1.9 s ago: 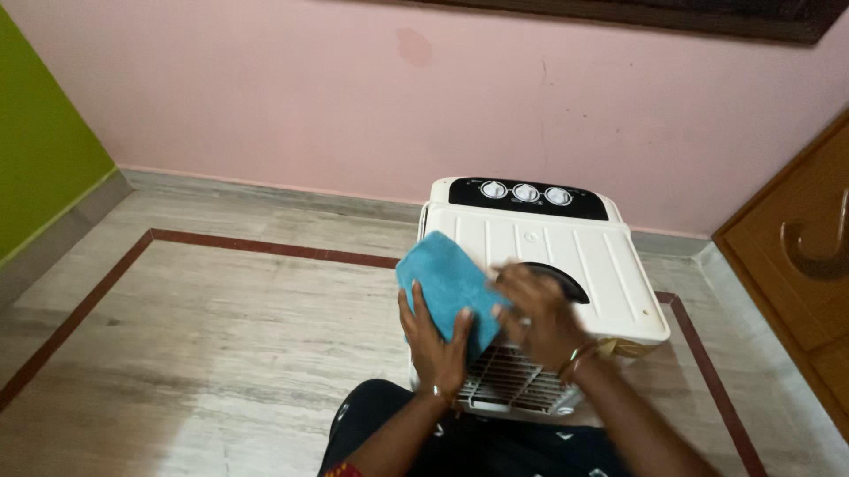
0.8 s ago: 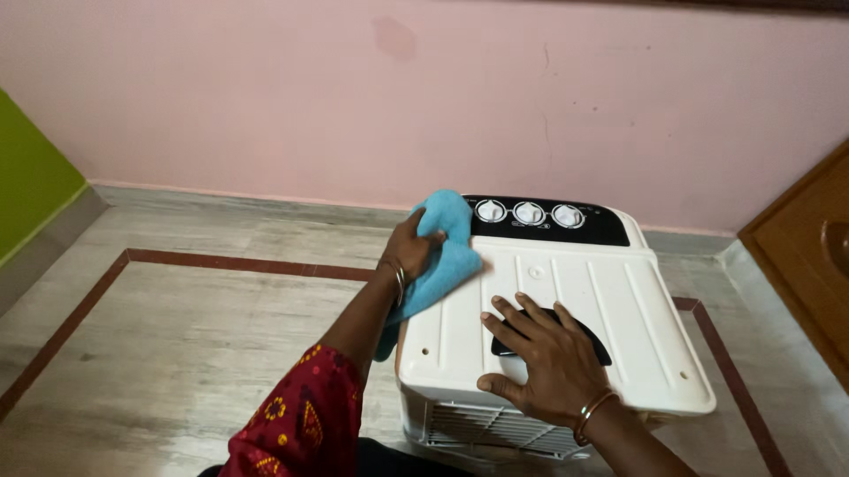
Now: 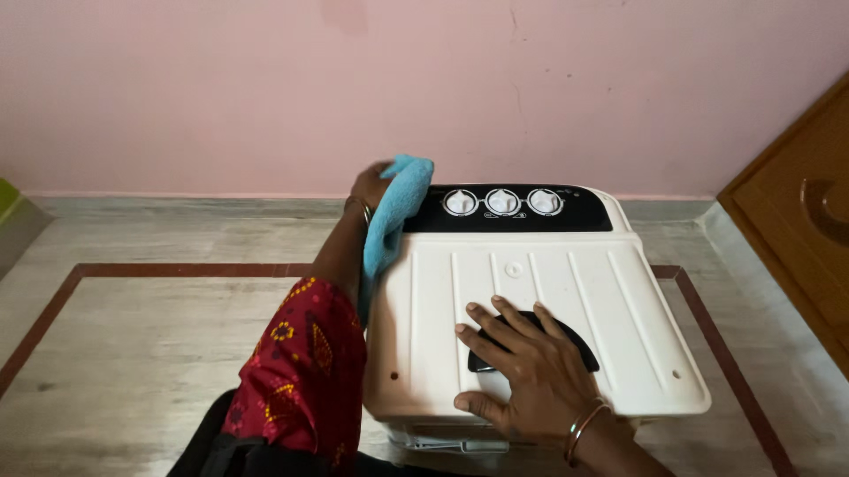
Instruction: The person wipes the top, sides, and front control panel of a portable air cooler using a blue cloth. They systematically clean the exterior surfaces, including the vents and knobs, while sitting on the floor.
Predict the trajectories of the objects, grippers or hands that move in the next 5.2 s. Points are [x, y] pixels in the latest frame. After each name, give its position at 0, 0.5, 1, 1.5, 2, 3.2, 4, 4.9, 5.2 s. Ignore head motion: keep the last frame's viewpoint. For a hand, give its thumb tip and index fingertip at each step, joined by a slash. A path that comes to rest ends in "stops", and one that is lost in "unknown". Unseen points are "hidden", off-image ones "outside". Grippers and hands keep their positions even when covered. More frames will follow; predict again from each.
blue cloth: [394, 216] [386, 247] [385, 283] [392, 359] [406, 380] [640, 441] [601, 366] [568, 237] [537, 224]
left hand: [404, 177]/[395, 164] [394, 214]/[385, 199] [380, 269]/[372, 253] [377, 353]/[345, 324] [437, 405]/[393, 377] outside/[632, 433] [530, 419]/[504, 332] [534, 398]/[501, 317] [529, 396]/[497, 319]
right hand: [455, 403]/[458, 326] [455, 393]/[457, 325] [453, 386]/[456, 325] [461, 373]/[472, 326] [417, 441]/[450, 356] [665, 394]/[709, 375] [621, 317]/[620, 305] [558, 180]/[578, 177] [505, 170]/[528, 171]

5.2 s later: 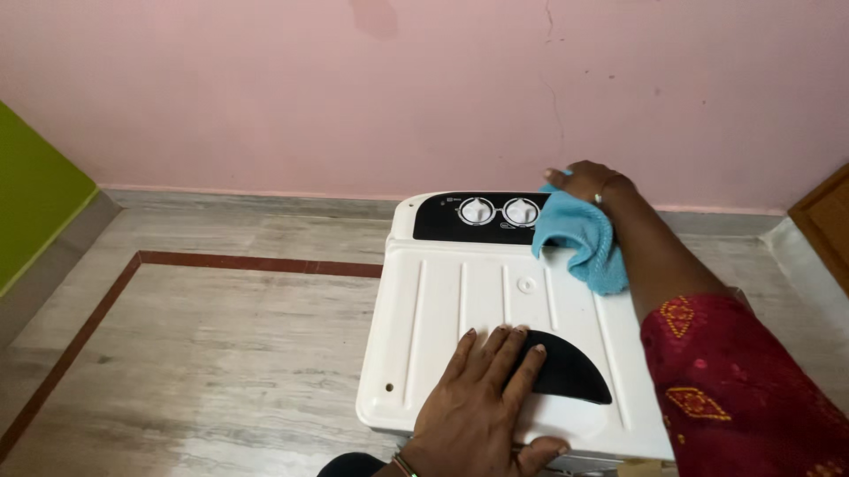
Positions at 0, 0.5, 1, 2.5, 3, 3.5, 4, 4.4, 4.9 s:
blue cloth: [581, 236] [595, 245] [623, 265] [580, 285] [549, 254] [575, 280] [556, 408] [519, 395] [494, 333]
left hand: [564, 445]/[530, 346] [564, 455]/[532, 350] [568, 470]/[535, 360] [569, 466]/[524, 340] [570, 465]/[531, 341] outside/[548, 344] [525, 418]/[510, 335] [462, 361]/[439, 308] [471, 403]/[429, 310]
right hand: [547, 174]/[573, 177] [561, 185]/[592, 188] [621, 246]/[616, 211] [534, 233]/[544, 200] [522, 189]/[538, 169] [508, 273]/[547, 220] [504, 395]/[511, 338] [463, 369]/[454, 315] [433, 314]/[425, 255]

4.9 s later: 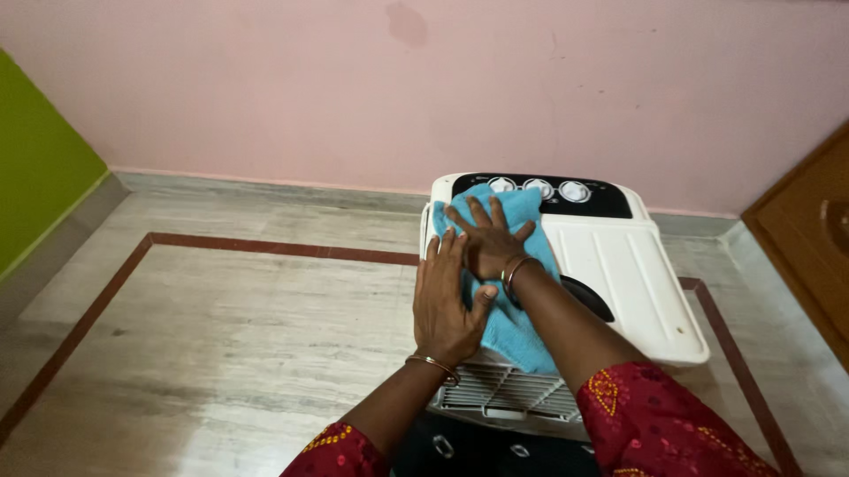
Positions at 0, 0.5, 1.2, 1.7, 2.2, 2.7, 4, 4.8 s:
blue cloth: [501, 272] [491, 248] [511, 238] [575, 230] [562, 228] [524, 237] [561, 269] [632, 307]
right hand: [452, 256]/[446, 210] [441, 202]/[447, 179] [483, 173]/[507, 180] [588, 171]/[612, 203] [539, 189]/[579, 165] [463, 220]/[500, 180] [515, 253]/[536, 219] [609, 288]/[627, 255]

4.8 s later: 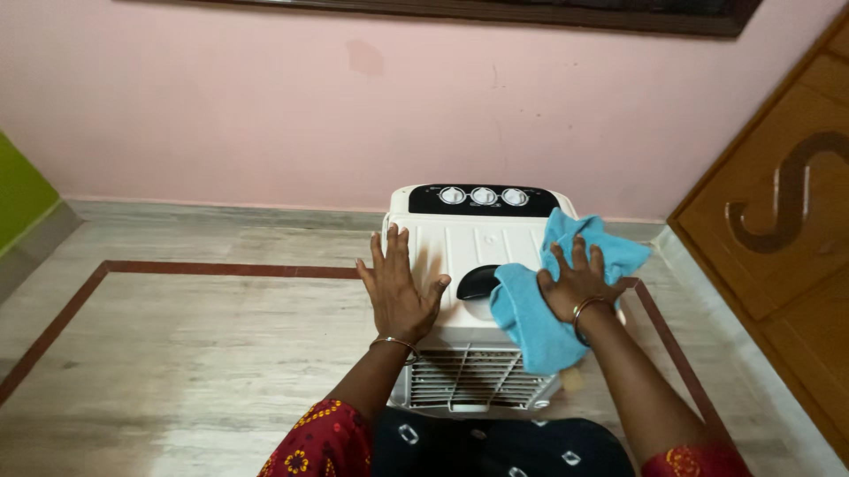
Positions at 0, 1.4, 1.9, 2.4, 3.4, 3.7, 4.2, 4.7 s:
blue cloth: [562, 289] [552, 314] [560, 294] [568, 308] [516, 364] [512, 355] [515, 286] [515, 274]
white portable air cooler: [488, 285] [488, 285] [488, 285] [488, 285] [470, 278] [468, 281] [462, 279] [456, 270]
left hand: [451, 273]/[401, 230] [440, 272]/[409, 245] [439, 290]/[423, 271] [453, 308]/[426, 274] [407, 286]/[398, 249] [399, 277]/[392, 248] [469, 307]/[389, 297] [461, 291]/[386, 301]
right hand: [541, 274]/[556, 245] [537, 299]/[548, 275] [570, 248]/[578, 251] [576, 274]/[585, 258] [540, 337]/[578, 305] [535, 327]/[570, 296] [478, 261]/[491, 235] [525, 206]/[550, 198]

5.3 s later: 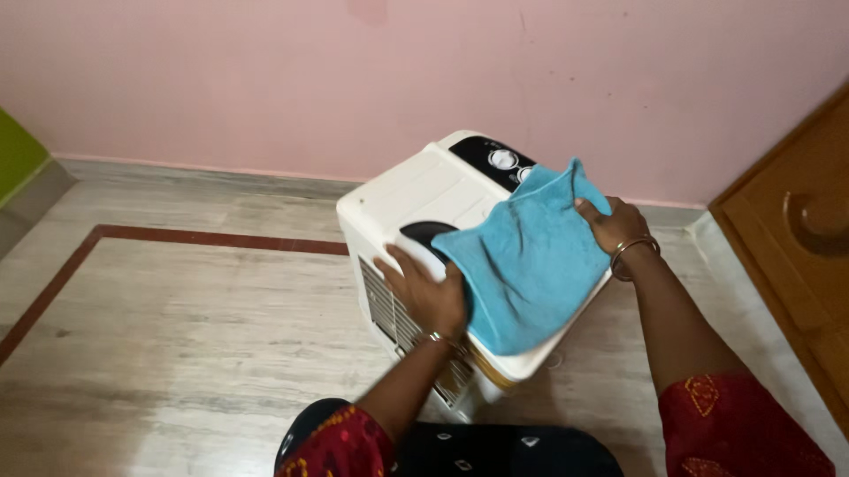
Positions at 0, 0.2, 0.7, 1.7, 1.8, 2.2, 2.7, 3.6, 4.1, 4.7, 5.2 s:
blue cloth: [528, 260] [531, 261] [531, 254] [516, 269] [506, 277] [461, 300] [510, 293] [557, 244] [564, 247] [506, 278] [560, 252]
white portable air cooler: [471, 249] [486, 251] [499, 251] [484, 266] stops
left hand: [459, 263]/[385, 245] [456, 251]/[389, 226] [448, 222]/[401, 192] [416, 250]/[411, 217] [406, 251]/[408, 223] [407, 238]/[397, 221] [485, 237]/[461, 213] [495, 265]/[476, 231] [485, 243]/[474, 230] [475, 237]/[462, 203] [479, 245]/[469, 210]
right hand: [574, 202]/[595, 210] [590, 212]/[608, 233] [613, 229]/[637, 244] [475, 274]/[529, 230] [461, 280]/[516, 233] [432, 316]/[448, 267] [526, 276]/[546, 250] [604, 241]/[629, 225] [585, 271]/[627, 269] [469, 323]/[491, 303] [582, 274]/[604, 279]

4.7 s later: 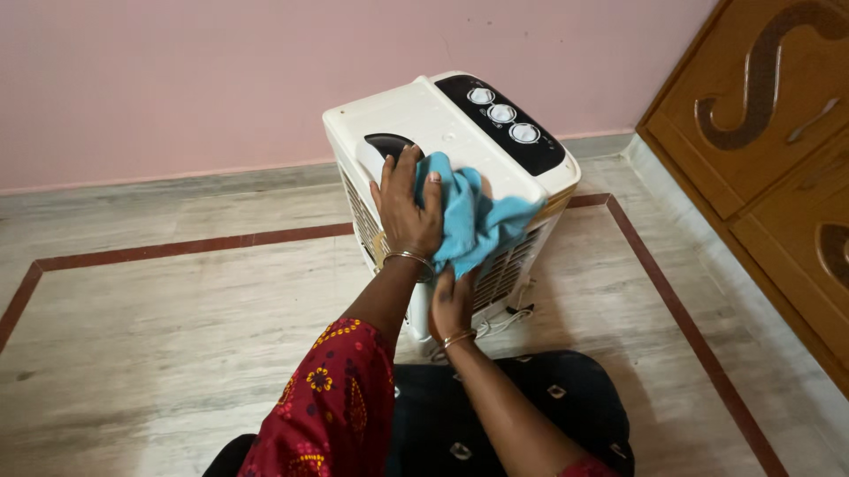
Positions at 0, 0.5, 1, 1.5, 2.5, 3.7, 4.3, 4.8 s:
blue cloth: [471, 219] [515, 184] [541, 166] [493, 198] [462, 322] [450, 322] [552, 231] [532, 224]
white portable air cooler: [446, 183] [446, 183] [446, 183] [446, 183] [446, 183] [496, 168] [477, 163] [477, 153]
left hand: [435, 177]/[417, 149] [440, 183]/[425, 154] [447, 181]/[430, 155] [447, 176]/[427, 152] [462, 183]/[430, 156] [473, 213]/[462, 196] [441, 214]/[386, 204] [416, 188]/[377, 171]
right hand: [446, 268]/[462, 246] [537, 197]/[557, 203] [596, 179]/[577, 180] [489, 228]/[536, 222] [392, 326]/[404, 318] [455, 307]/[455, 292] [553, 207]/[554, 196] [529, 203]/[536, 194]

